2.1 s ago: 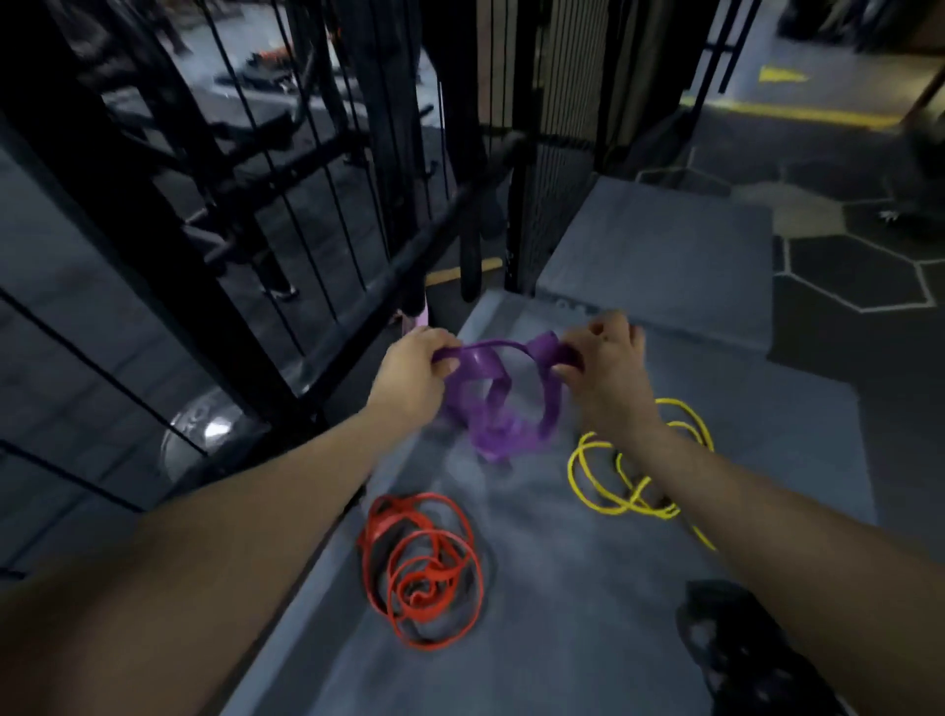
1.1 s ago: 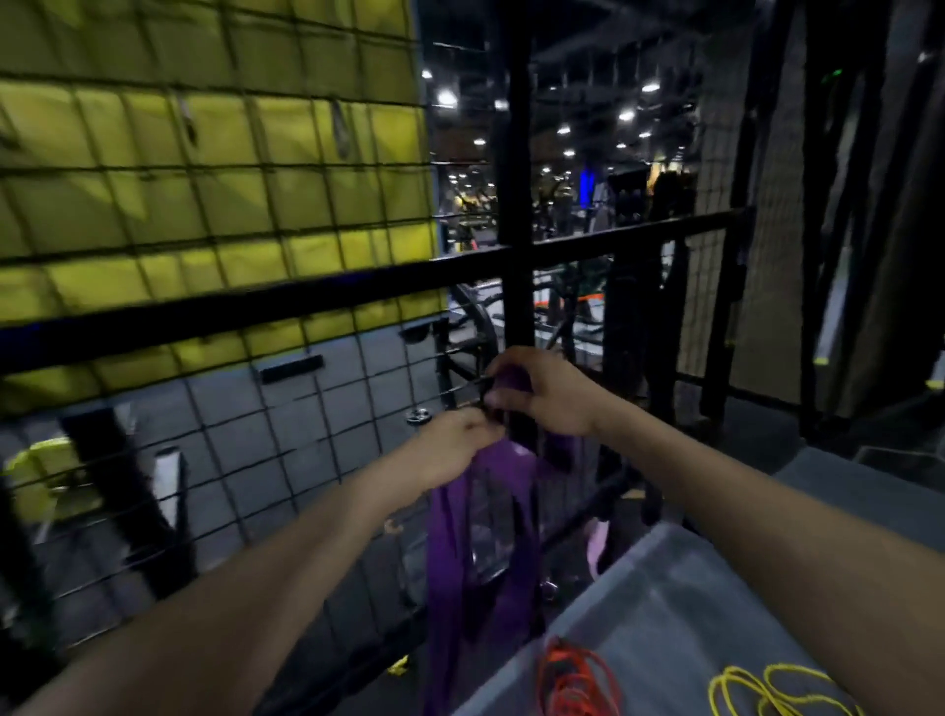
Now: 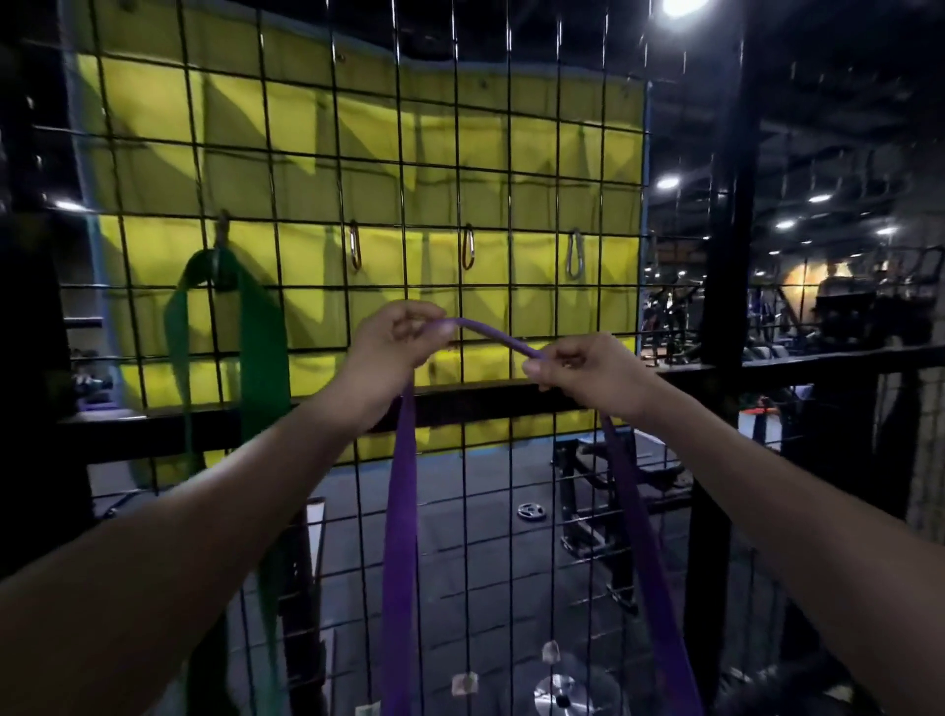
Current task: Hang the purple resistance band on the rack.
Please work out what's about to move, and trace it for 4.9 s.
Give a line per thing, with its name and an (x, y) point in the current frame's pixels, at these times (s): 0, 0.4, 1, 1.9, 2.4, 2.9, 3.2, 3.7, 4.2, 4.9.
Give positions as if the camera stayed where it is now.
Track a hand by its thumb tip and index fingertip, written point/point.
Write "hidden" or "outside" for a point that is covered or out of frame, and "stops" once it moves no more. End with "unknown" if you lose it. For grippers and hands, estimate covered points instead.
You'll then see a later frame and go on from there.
purple resistance band: (402, 517) (351, 469) (368, 389) (376, 369) (380, 370) (375, 360) (379, 360) (325, 383) (383, 379) (401, 383)
left hand: (452, 327)/(448, 314) (395, 273)/(388, 270) (355, 237)/(339, 226) (357, 236)/(344, 227) (355, 227)/(352, 226) (346, 220)/(343, 247) (342, 234)/(349, 256) (348, 241)/(347, 261) (343, 243)/(345, 253) (351, 256)/(345, 255)
right hand: (523, 361)/(529, 377) (465, 315)/(458, 325) (364, 226)/(368, 243) (335, 225)/(354, 235) (352, 221)/(354, 228) (346, 221)/(351, 230) (337, 223)/(347, 233) (339, 226)/(350, 237) stops

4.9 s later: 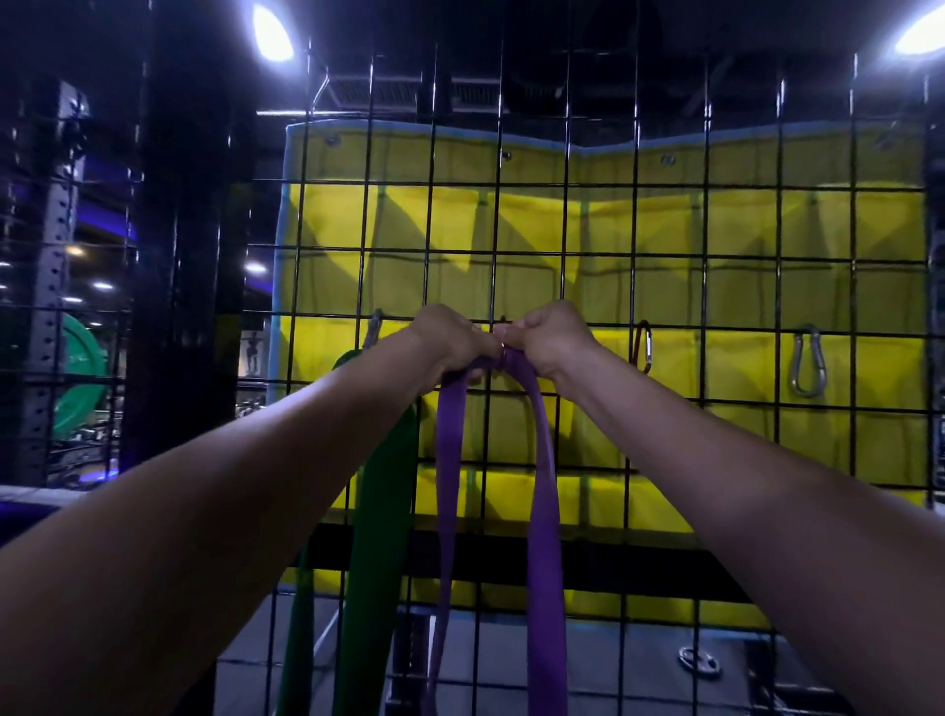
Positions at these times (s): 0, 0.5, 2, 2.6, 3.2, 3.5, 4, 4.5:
purple resistance band: (543, 524) (449, 504) (541, 520) (541, 536) (543, 522) (543, 526) (545, 542) (546, 556)
left hand: (497, 358)/(490, 359) (488, 345)/(486, 348) (502, 364)/(503, 367) (498, 362)/(503, 349) (500, 338)/(516, 329) (500, 352)/(518, 343) (500, 375)/(516, 348) (488, 380)/(509, 340)
right hand: (491, 326)/(500, 339) (488, 323)/(509, 330) (498, 332)/(506, 347) (512, 378)/(508, 366) (513, 350)/(507, 349) (523, 349)/(514, 348) (522, 370)/(522, 356) (536, 374)/(514, 338)

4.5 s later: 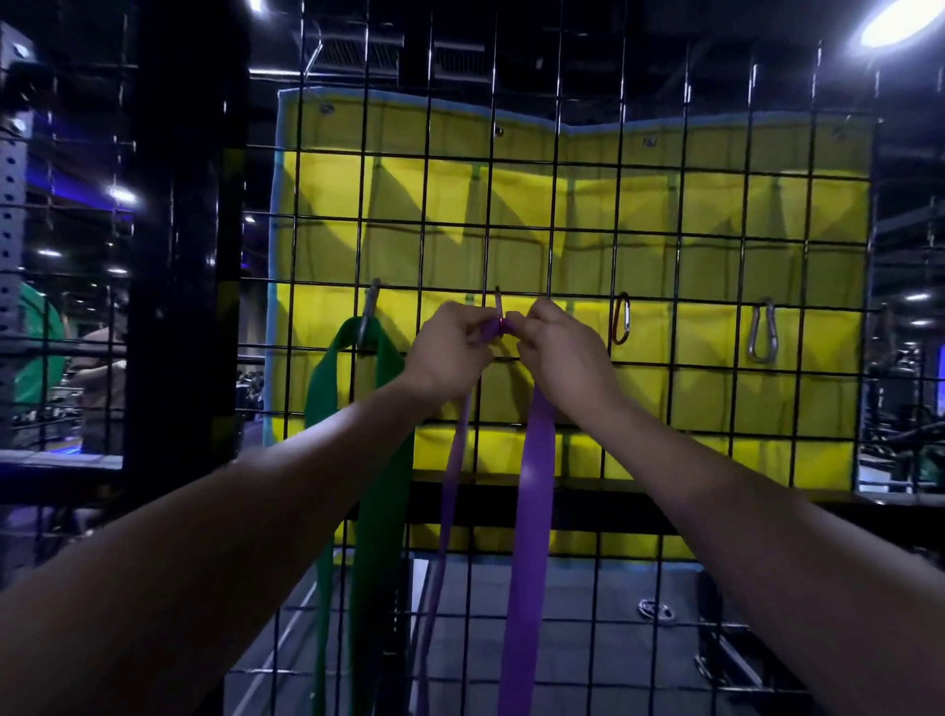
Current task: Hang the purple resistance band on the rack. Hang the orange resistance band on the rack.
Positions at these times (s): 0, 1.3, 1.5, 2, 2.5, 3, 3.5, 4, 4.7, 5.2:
purple resistance band: (533, 502) (497, 606) stops
left hand: (482, 346)/(501, 309) (476, 557)/(480, 490) (542, 662)/(546, 590) outside outside outside outside outside (912, 668)/(881, 670) (900, 545)/(918, 565)
right hand: (526, 341)/(505, 308) (537, 609)/(549, 515) (594, 690)/(606, 597) outside outside outside outside outside outside outside

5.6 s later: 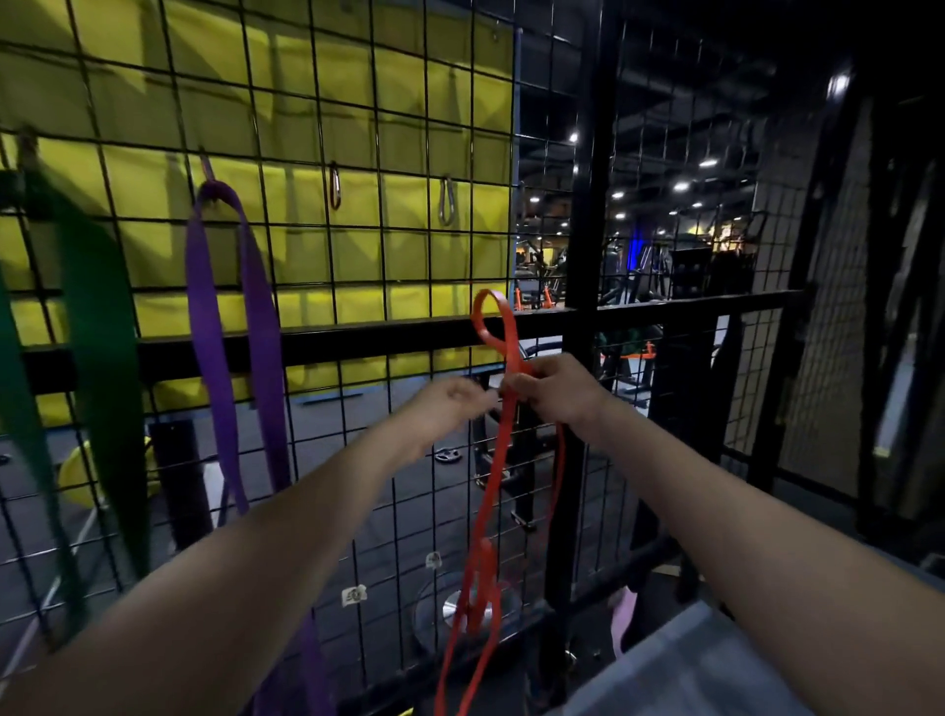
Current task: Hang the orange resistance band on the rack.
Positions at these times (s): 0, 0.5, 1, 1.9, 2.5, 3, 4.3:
orange resistance band: (487, 509) (478, 537) (466, 537) (508, 502) (455, 487) (418, 446) (352, 370)
left hand: (497, 399)/(488, 403) (484, 486)/(483, 484) (479, 441)/(475, 445) (453, 410)/(450, 401) (382, 340)/(377, 328) (397, 286)/(390, 289) (356, 226)/(366, 232)
right hand: (502, 373)/(503, 390) (586, 367)/(582, 377) (595, 416)/(598, 425) (502, 389)/(501, 388) (475, 355)/(464, 364) (418, 354)/(391, 340) (376, 255)/(367, 246)

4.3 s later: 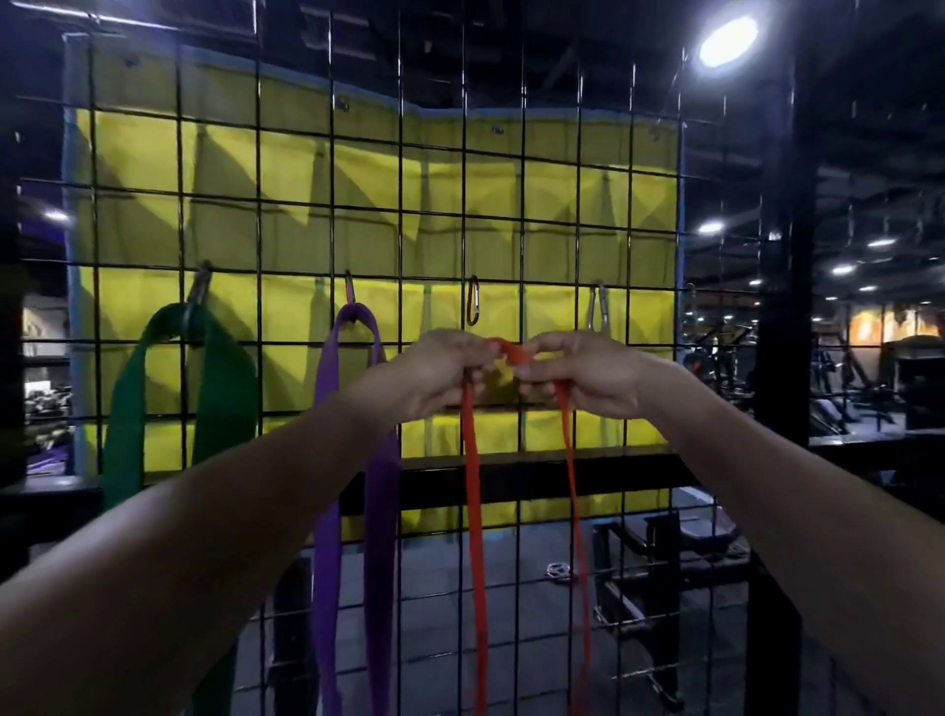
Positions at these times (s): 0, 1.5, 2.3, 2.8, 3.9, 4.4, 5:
orange resistance band: (475, 517) (445, 458) (438, 446) (452, 448) (466, 481) (478, 497) (491, 528)
left hand: (495, 347)/(506, 353) (460, 284)/(469, 283) (461, 279)/(470, 277) (467, 273)/(456, 290) (470, 326)/(470, 319) (475, 352)/(474, 318) (475, 395)/(466, 366)
right hand: (517, 381)/(507, 369) (464, 291)/(471, 292) (461, 293)/(471, 297) (456, 291)/(478, 300) (473, 304)/(479, 312) (488, 367)/(484, 334) (510, 425)/(489, 348)

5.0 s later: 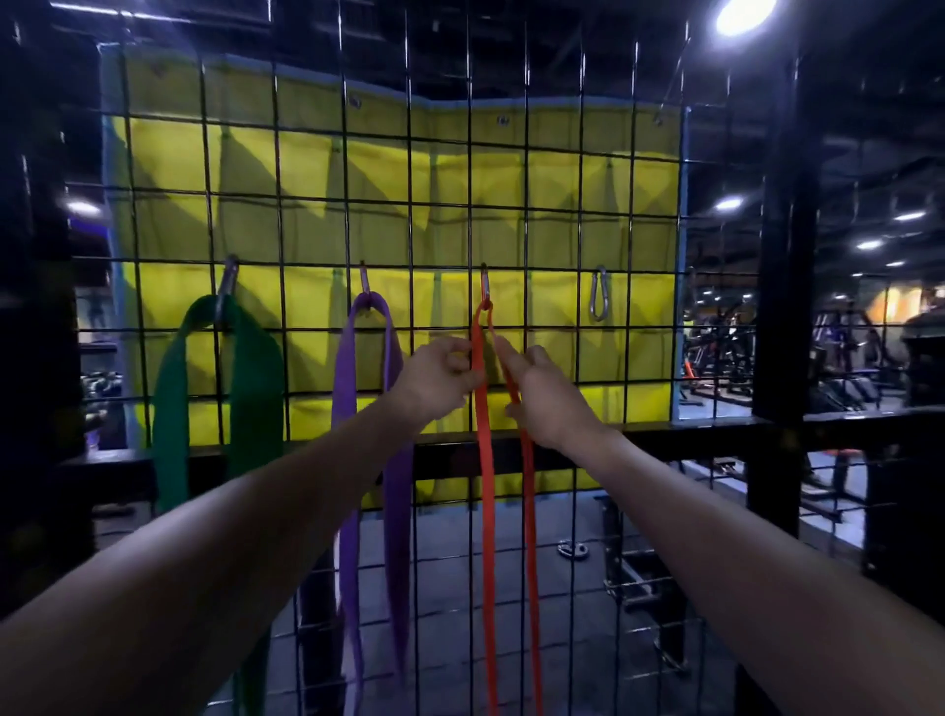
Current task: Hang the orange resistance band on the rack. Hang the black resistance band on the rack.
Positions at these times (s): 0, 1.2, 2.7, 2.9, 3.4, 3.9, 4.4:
orange resistance band: (502, 502) outside stops
black resistance band: hidden hidden hidden outside outside outside (763, 701)
left hand: (483, 375)/(475, 348) outside outside outside outside outside/(828, 670) (692, 428)/(714, 455)
right hand: (516, 403)/(496, 331) outside unknown

